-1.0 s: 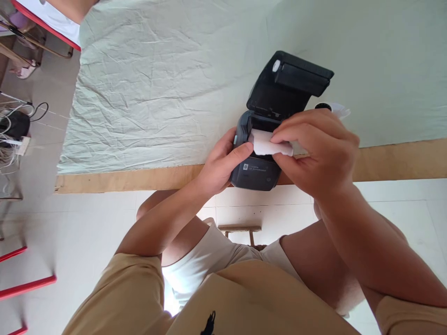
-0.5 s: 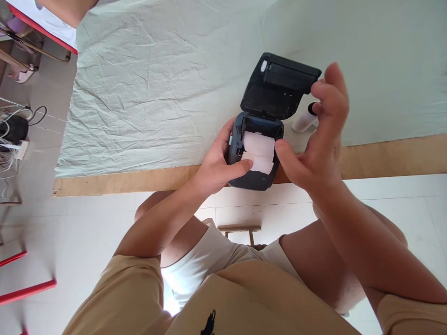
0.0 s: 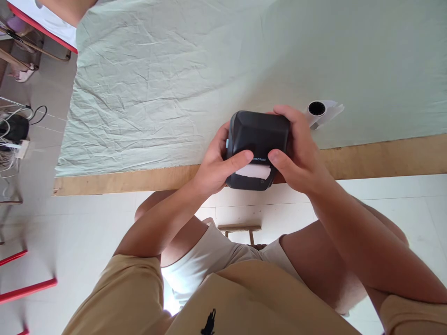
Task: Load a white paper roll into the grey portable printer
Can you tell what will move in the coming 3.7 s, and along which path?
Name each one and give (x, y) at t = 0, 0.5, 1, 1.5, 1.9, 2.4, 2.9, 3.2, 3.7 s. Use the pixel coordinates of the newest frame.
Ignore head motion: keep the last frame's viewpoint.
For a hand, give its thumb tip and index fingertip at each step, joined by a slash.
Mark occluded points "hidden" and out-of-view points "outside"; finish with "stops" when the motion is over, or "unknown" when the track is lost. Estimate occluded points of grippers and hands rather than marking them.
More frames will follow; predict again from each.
white paper roll: (254, 171) (253, 170) (253, 165) (250, 166) (257, 146) (261, 149) (336, 117) (377, 98) (371, 96)
left hand: (250, 156)/(246, 128) (251, 151)/(249, 134) (226, 120)/(250, 125) (221, 112)/(236, 146) (219, 116)/(250, 133) (246, 133)/(253, 144) (242, 128)/(251, 139) (240, 127)/(251, 137) (244, 131)/(252, 139)
right hand: (264, 155)/(266, 112) (258, 159)/(265, 115) (258, 156)/(271, 107) (261, 163)/(265, 114) (296, 121)/(299, 118) (266, 153)/(258, 146) unknown

